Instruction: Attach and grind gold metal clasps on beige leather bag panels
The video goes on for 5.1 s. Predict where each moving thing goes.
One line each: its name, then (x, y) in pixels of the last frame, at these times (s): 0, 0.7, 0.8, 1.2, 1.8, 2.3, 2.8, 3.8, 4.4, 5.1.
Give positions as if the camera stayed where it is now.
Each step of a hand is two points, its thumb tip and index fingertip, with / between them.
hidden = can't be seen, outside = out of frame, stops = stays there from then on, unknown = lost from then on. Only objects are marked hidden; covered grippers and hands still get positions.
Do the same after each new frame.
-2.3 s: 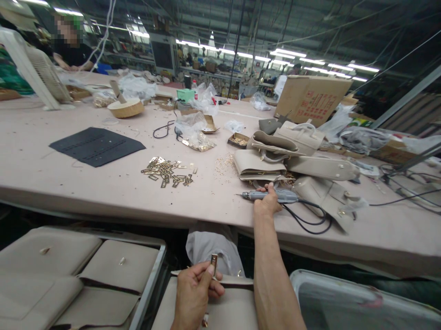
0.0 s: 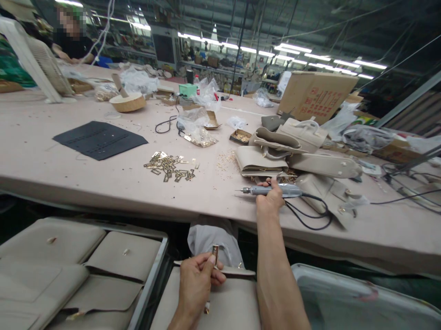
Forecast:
grey corded electric screwdriver: (274, 191) (267, 227) (266, 228) (262, 233) (251, 232) (293, 226) (282, 201) (260, 182) stops
gold metal clasp: (215, 254) (219, 252) (219, 252) (220, 253) (222, 257) (220, 250) (219, 249) (214, 246) (210, 242) (210, 240)
beige leather bag: (222, 303) (214, 317) (213, 318) (213, 320) (214, 322) (215, 318) (217, 303) (220, 283) (215, 277) (215, 277)
left hand: (219, 250)/(222, 261) (222, 251)/(227, 261) (222, 251)/(227, 261) (224, 252)/(228, 263) (225, 257)/(229, 269) (221, 253)/(225, 251) (223, 250)/(222, 248) (217, 246)/(217, 247) (213, 241)/(213, 243) (213, 240)/(212, 241)
right hand: (274, 175)/(276, 182) (250, 213)/(255, 217) (247, 215)/(252, 219) (240, 221)/(244, 227) (223, 236)/(232, 239) (280, 220)/(283, 224) (279, 190)/(284, 193) (256, 171)/(264, 175) stops

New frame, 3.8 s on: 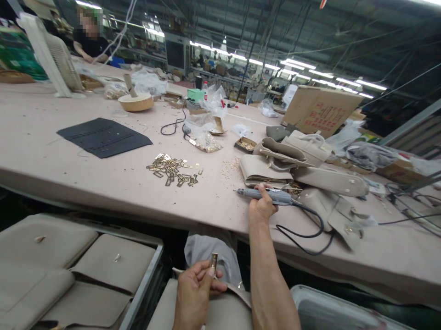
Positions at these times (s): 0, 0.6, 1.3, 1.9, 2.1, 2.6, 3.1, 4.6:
grey corded electric screwdriver: (266, 196) (263, 196) (263, 195) (265, 198) (265, 198) (265, 197) (277, 227) (252, 250)
beige leather bag: (219, 310) (213, 302) (213, 302) (214, 305) (214, 305) (214, 305) outside outside
left hand: (218, 265)/(217, 264) (213, 259)/(212, 260) (213, 257)/(211, 257) (214, 260)/(211, 259) (214, 260)/(211, 259) (215, 260)/(213, 260) (215, 258)/(218, 257) (219, 269)/(227, 266)
right hand: (262, 184)/(269, 189) (261, 184)/(265, 189) (264, 184)/(267, 189) (266, 187)/(269, 192) (266, 187)/(269, 192) (266, 186)/(269, 192) (272, 211)/(277, 213) (226, 240)/(233, 243)

